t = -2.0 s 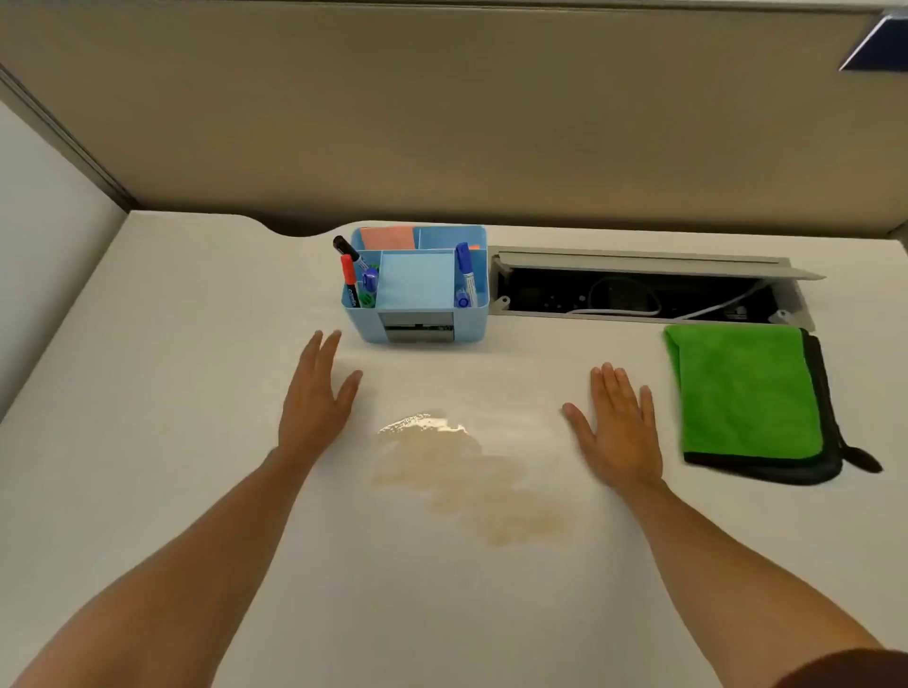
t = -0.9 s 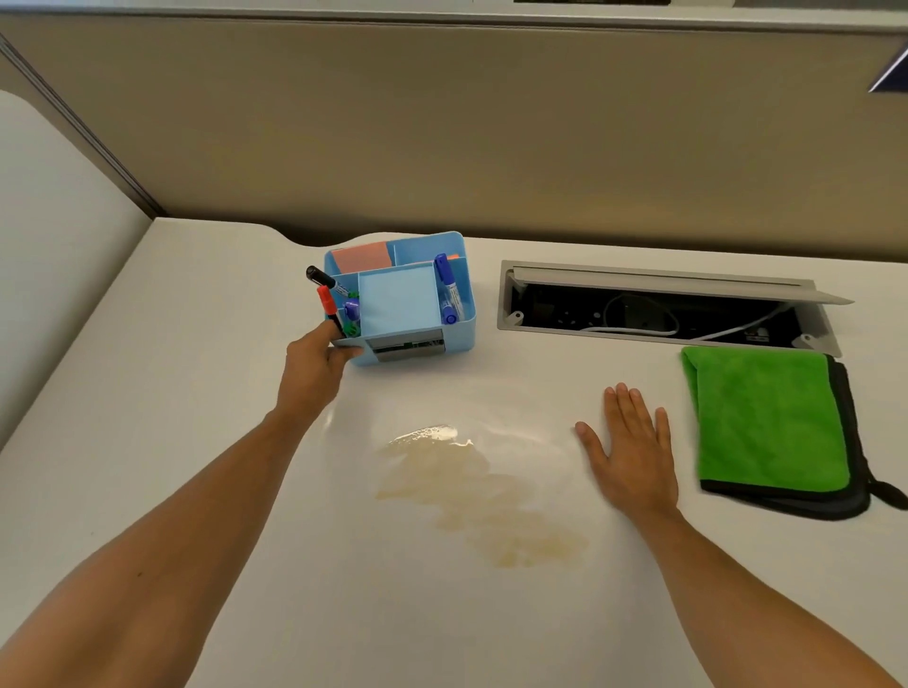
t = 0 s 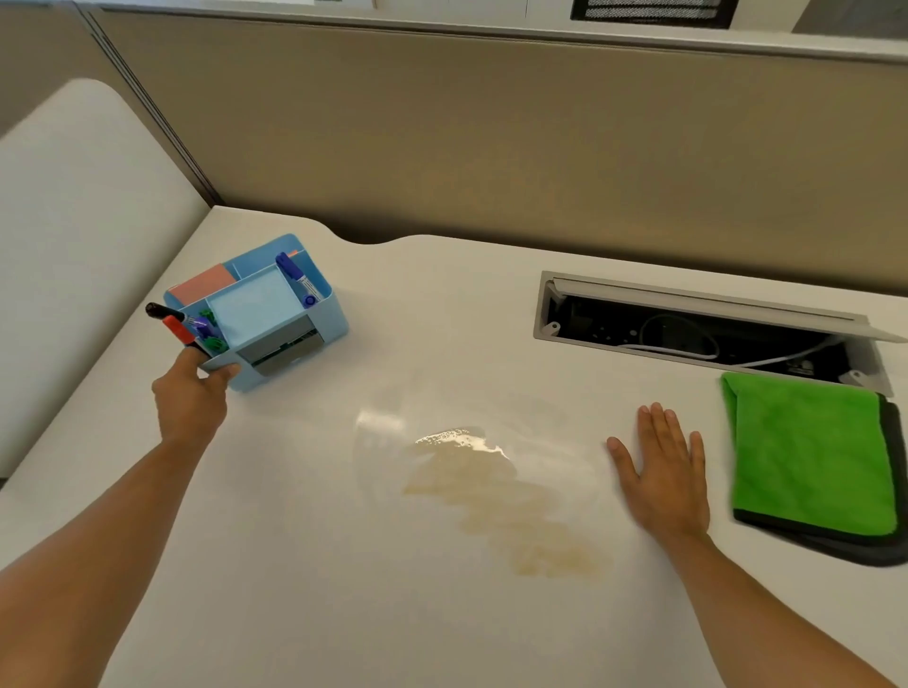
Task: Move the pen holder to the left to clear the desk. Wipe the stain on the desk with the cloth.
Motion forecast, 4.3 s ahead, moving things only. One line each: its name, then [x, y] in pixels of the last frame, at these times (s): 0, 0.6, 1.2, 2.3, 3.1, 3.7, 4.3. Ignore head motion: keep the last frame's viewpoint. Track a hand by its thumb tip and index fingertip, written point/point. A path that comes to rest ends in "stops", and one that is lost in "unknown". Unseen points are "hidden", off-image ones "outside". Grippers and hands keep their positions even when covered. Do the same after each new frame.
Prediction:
green cloth with black trim: [816, 462] [816, 462] [816, 462] [818, 460] [628, 516] [535, 526] [546, 415]
left hand: [231, 363]/[217, 350] [233, 371]/[203, 353] [369, 488]/[350, 459] [367, 483]/[347, 454] [349, 483]/[345, 454] stops
right hand: [617, 443]/[648, 411] [617, 443]/[649, 410] [618, 445]/[649, 410] [791, 498]/[797, 481] [589, 547]/[589, 496] [488, 569]/[489, 513] [484, 418]/[501, 391]

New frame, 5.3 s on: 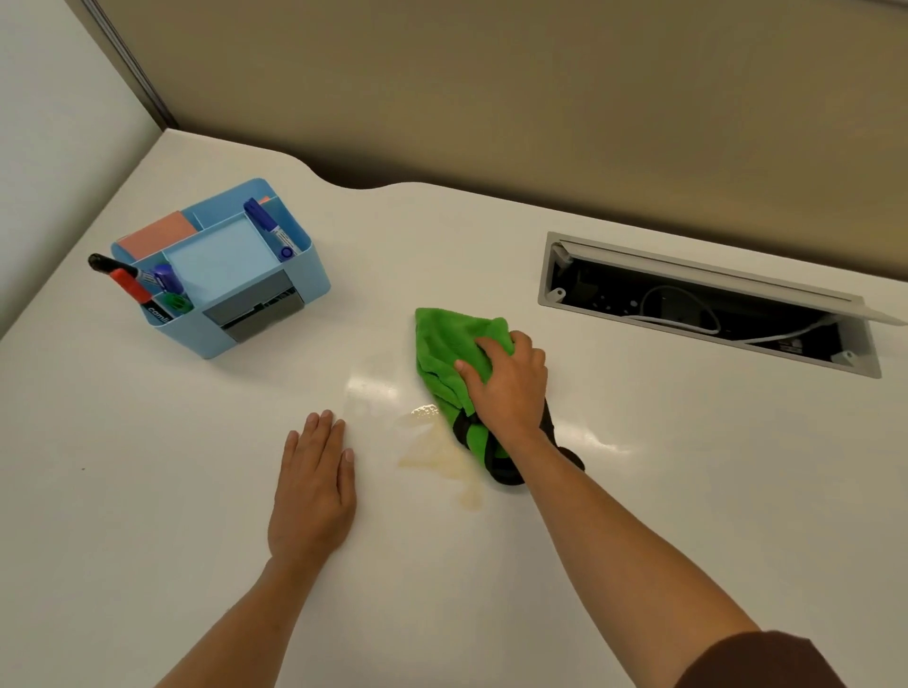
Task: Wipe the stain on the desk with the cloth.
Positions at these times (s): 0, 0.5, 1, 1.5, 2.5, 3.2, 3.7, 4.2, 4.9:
green cloth with black trim: [474, 383] [533, 343] [465, 392] [556, 415] [479, 490] [411, 389] [458, 339] [473, 387] [473, 504]
left hand: [345, 453]/[335, 420] [347, 453]/[335, 419] [344, 453]/[335, 420] [345, 454]/[334, 420] [325, 475]/[308, 435] stops
right hand: [460, 361]/[483, 341] [534, 322]/[547, 314] [465, 369]/[472, 355] [559, 392]/[573, 380] [495, 463]/[511, 447] [420, 363]/[434, 353] [474, 316]/[489, 311] [485, 362]/[500, 349] [492, 478]/[505, 459]

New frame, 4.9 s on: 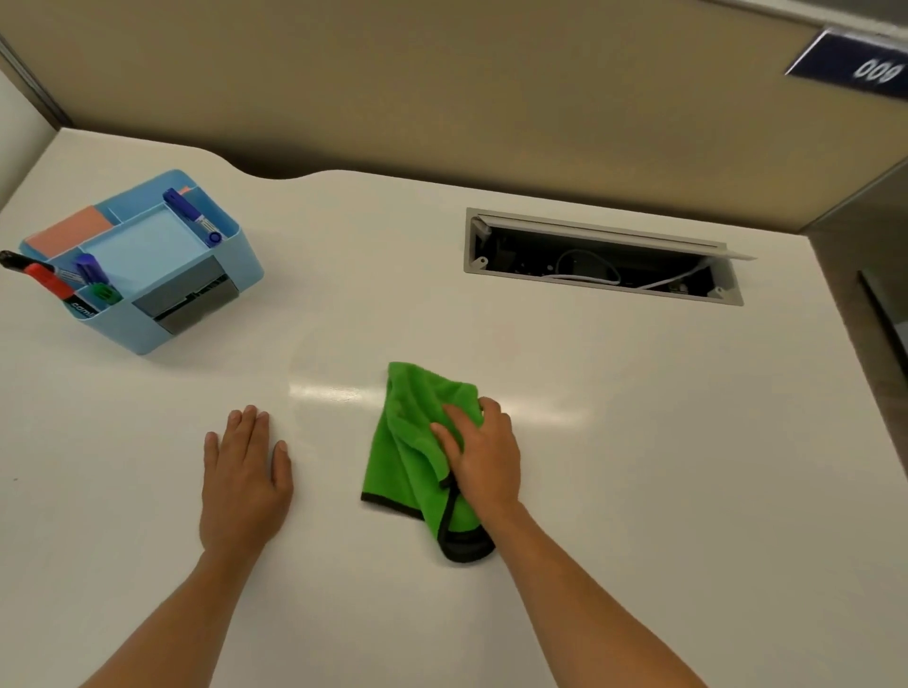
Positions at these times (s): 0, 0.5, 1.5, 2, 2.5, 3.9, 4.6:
green cloth with black trim: [424, 451] [535, 446] [505, 421] [553, 390] [562, 395] [678, 356] [687, 354]
left hand: [278, 448]/[258, 418] [364, 454]/[349, 427] [414, 474]/[397, 438] stops
right hand: [438, 425]/[449, 409] [552, 424]/[565, 414] [517, 398]/[527, 385] [565, 368]/[573, 357] [582, 402]/[618, 409] [702, 353]/[745, 323] [582, 403]/[591, 374]

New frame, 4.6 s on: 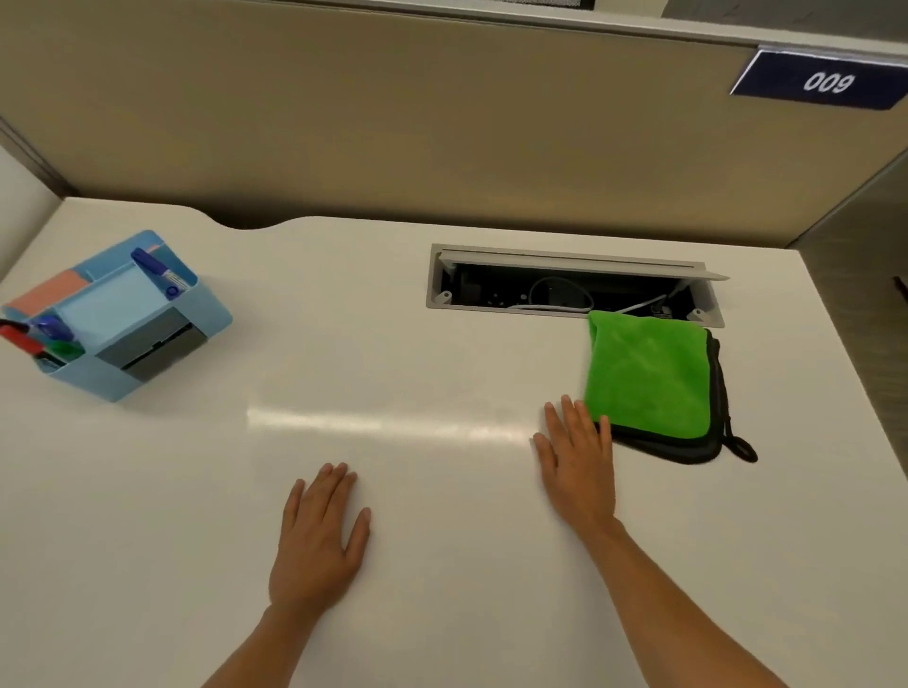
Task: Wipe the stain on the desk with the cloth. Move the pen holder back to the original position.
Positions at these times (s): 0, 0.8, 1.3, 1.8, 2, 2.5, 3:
light blue pen holder with markers: [119, 314] [119, 314] [119, 313] [119, 311] [122, 309] [211, 276] [302, 264]
left hand: [362, 511]/[351, 475] [112, 362]/[52, 342] [87, 359]/[51, 366] [107, 370]/[82, 367] [91, 371]/[84, 371] [181, 331]/[168, 318] [263, 305]/[255, 295]

